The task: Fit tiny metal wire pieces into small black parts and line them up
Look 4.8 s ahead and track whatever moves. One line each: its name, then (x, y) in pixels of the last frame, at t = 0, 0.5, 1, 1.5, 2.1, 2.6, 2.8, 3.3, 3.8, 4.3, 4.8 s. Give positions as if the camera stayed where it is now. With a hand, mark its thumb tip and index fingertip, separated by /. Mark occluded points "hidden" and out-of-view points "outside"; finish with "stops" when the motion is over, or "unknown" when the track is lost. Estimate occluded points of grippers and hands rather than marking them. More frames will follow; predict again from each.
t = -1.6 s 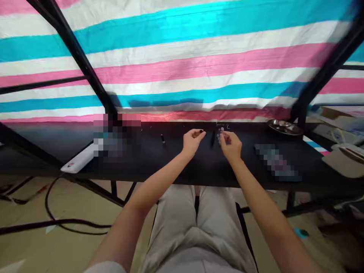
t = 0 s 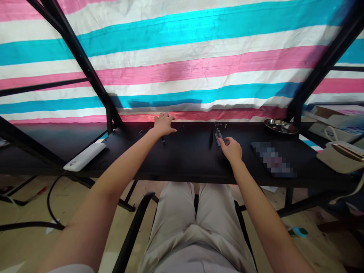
small black cylindrical part: (163, 140) (165, 141) (194, 140) (202, 141) (203, 140) (205, 143) stops
left hand: (176, 130)/(174, 120) (166, 141)/(166, 139) (195, 139)/(195, 141) (208, 146)/(206, 145) (206, 142)/(205, 140) (208, 147)/(208, 145) (209, 148)/(210, 146) (213, 149)/(209, 146) (209, 146)/(208, 139) (210, 147)/(213, 141) (208, 144)/(208, 143)
right hand: (220, 139)/(224, 140) (223, 138)/(225, 140) (207, 147)/(206, 143) (207, 148)/(204, 147) (207, 146)/(205, 144) (224, 140)/(225, 140) (222, 144)/(223, 146) (219, 147)/(221, 147) stops

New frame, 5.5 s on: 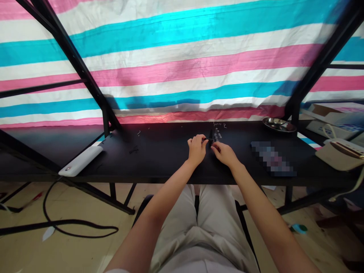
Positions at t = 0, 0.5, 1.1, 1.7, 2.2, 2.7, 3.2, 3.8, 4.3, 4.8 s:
small black cylindrical part: (207, 140) (207, 140) (209, 144) (191, 141) (167, 137) stops
left hand: (206, 140)/(205, 140) (205, 140)/(208, 138) (212, 144)/(211, 144) (192, 139)/(192, 141) (166, 134)/(167, 135) (164, 136)/(165, 135) (166, 139)/(167, 137) (167, 140)/(168, 140) (168, 142)/(166, 140) (190, 137)/(191, 133)
right hand: (213, 148)/(211, 148) (210, 149)/(210, 149) (211, 149)/(214, 151) (203, 153)/(204, 151) (207, 149)/(206, 151) (209, 148)/(208, 150) (209, 147)/(209, 150) (223, 132)/(221, 135) (224, 135)/(222, 138) (224, 143)/(224, 142)

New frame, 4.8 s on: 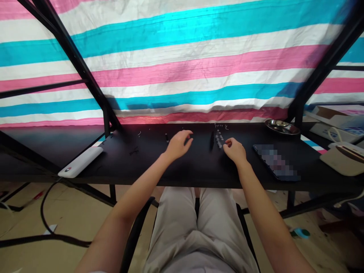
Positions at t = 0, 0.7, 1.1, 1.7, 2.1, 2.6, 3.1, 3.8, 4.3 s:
small black cylindrical part: hidden (210, 141) (203, 144) (194, 142) (200, 145) (200, 145) (201, 147) (203, 147) (172, 136)
tiny silver metal piece: hidden hidden (220, 145) (208, 146) (205, 146) (205, 147) (207, 147) (206, 148) (173, 139)
left hand: (191, 140)/(192, 135) (210, 148)/(212, 145) (202, 145)/(202, 143) (192, 143)/(193, 141) (196, 146)/(197, 144) (197, 146)/(198, 144) (199, 147)/(199, 146) (200, 146)/(201, 146) (172, 133)/(171, 132)
right hand: (225, 146)/(225, 144) (219, 148)/(222, 146) (218, 148)/(221, 147) (211, 150)/(212, 151) (208, 149)/(210, 150) (209, 150)/(210, 150) (209, 149)/(210, 151) (206, 150)/(206, 149) (206, 150)/(207, 149)

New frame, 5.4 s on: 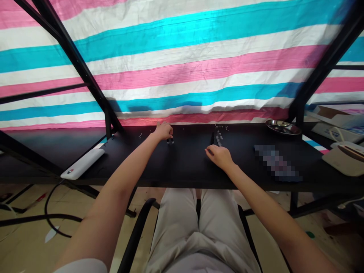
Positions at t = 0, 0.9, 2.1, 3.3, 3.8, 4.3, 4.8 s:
tiny silver metal piece: hidden hidden hidden (220, 144) (212, 149) (196, 143) (194, 145)
left hand: (172, 137)/(171, 136) (172, 138)/(171, 136) (190, 139)/(193, 130) (192, 141)/(192, 140) (187, 144)/(187, 144) stops
right hand: (207, 150)/(208, 151) (207, 150)/(208, 151) (219, 144)/(220, 147) (218, 146)/(221, 146) (213, 149)/(214, 150) (198, 148)/(199, 147) (199, 148)/(200, 148)

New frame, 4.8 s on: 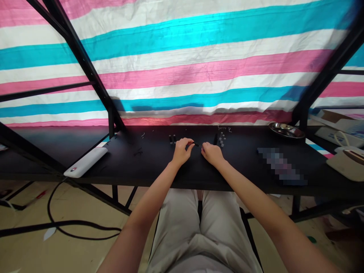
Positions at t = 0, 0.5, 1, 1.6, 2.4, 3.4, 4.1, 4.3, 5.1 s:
small black cylindrical part: (195, 144) (199, 148) (197, 143) (180, 137) (180, 138) hidden (180, 139) stops
small black cylindrical part: hidden hidden hidden hidden hidden hidden (217, 140) (216, 140) (203, 142)
tiny silver metal piece: (198, 146) (201, 148) (198, 146) (180, 141) (180, 142) hidden (180, 142) stops
tiny silver metal piece: hidden hidden hidden hidden hidden hidden hidden (223, 144) (208, 144)
left hand: (193, 145)/(193, 143) (198, 149)/(198, 147) (195, 142)/(196, 143) (182, 134)/(179, 135) (179, 136)/(179, 136) (193, 136)/(196, 129) (213, 145)/(218, 140) (215, 143)/(216, 142) (203, 140)/(203, 140)
right hand: (203, 149)/(204, 149) (203, 150)/(204, 150) (200, 150)/(201, 148) (200, 150)/(199, 149) (200, 149)/(200, 150) (223, 137)/(222, 135) (221, 148)/(225, 144) (220, 146)/(224, 144) (211, 149)/(211, 150)

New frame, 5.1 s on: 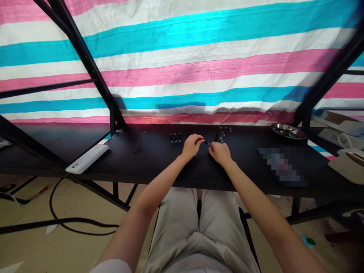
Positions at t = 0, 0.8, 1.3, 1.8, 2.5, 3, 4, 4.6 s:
small black cylindrical part: (204, 141) (204, 142) (204, 141) (207, 146) (186, 135) stops
tiny silver metal piece: (208, 143) (207, 143) (206, 144) (208, 147) (186, 138) stops
left hand: (203, 140)/(203, 139) (204, 141)/(204, 140) (205, 141)/(204, 140) (207, 148)/(207, 146) (184, 133)/(186, 133) (183, 134)/(185, 134) (186, 137)/(189, 131) (215, 145)/(219, 134)
right hand: (211, 148)/(211, 149) (211, 149)/(212, 150) (211, 149)/(212, 149) (209, 149)/(210, 149) (207, 148)/(207, 147) (208, 148)/(208, 147) (211, 142)/(212, 144) (221, 146)/(225, 143)

